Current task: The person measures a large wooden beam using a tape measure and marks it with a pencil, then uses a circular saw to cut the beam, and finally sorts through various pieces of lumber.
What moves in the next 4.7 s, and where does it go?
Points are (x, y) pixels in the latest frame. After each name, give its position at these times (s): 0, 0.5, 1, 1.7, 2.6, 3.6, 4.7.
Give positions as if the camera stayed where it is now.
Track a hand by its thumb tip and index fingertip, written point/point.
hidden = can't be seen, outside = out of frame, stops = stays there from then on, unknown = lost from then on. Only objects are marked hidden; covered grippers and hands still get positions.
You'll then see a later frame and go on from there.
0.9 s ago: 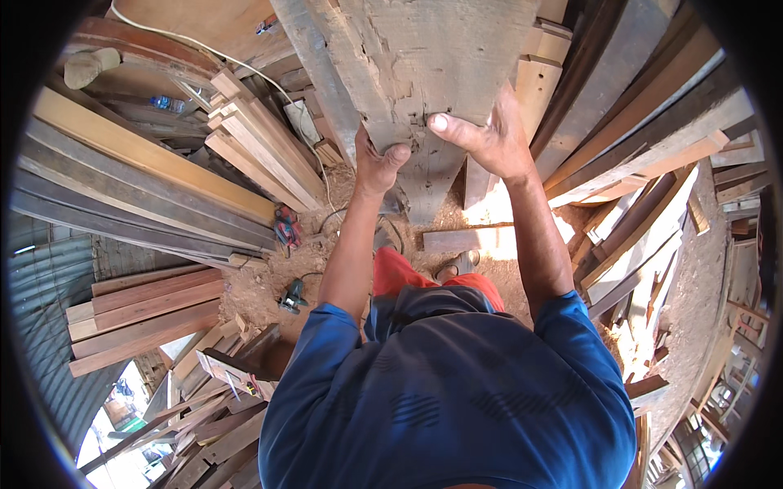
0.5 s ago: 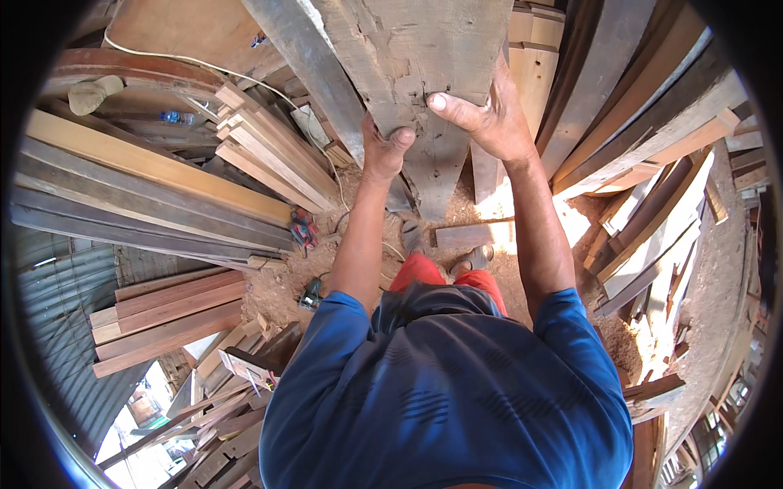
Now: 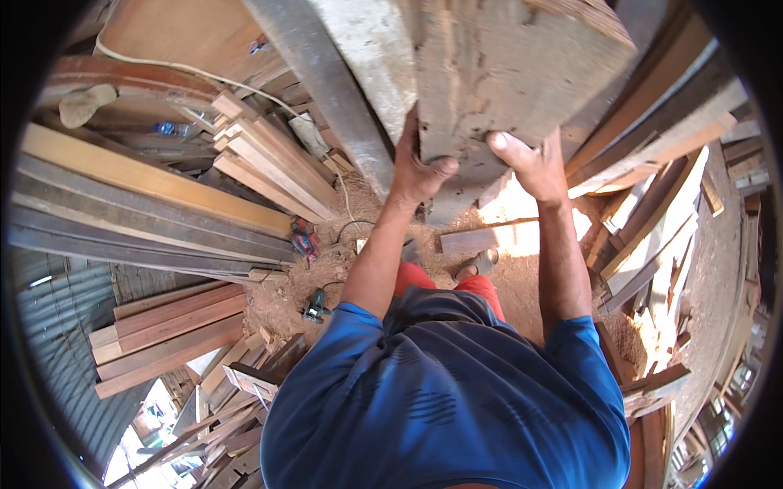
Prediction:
weathered grey wooden plank: (489, 92) (308, 123) (258, 133) (299, 83) (338, 87) stops
long dark beam with mortise: (457, 41) (457, 41) (457, 41) (457, 41) (457, 41) (486, 14) (587, 31)
left hand: (459, 166)/(430, 101) (307, 194)/(323, 140) (266, 182)/(273, 133) (296, 96)/(293, 81) (338, 50)/(288, 28) outside (495, 5)/outside
right hand: (482, 138)/(501, 86) (285, 173)/(327, 93) (239, 164)/(269, 84) (304, 124)/(328, 89) (498, 265)/(508, 266) outside (556, 112)/(582, 87)

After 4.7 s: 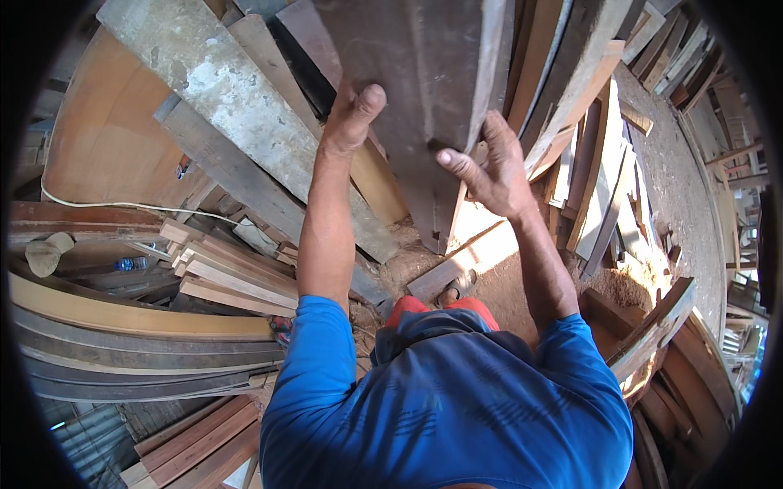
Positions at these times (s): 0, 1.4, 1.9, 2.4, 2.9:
long dark beam with mortise: (418, 92) (213, 135) (218, 245) (315, 116) (367, 109)
shorter dark brown beam: hidden (365, 88) (385, 115) (461, 94) (500, 105)
left hand: (354, 87)/(358, 46) (258, 215)/(233, 180) (212, 295)/(201, 233) (262, 114)/(272, 119) (296, 27)/(287, 27)
right hand: (439, 156)/(458, 117) (366, 60)/(386, 38) (370, 60)/(378, 55) (478, 87)/(471, 79) (521, 128)/(508, 106)

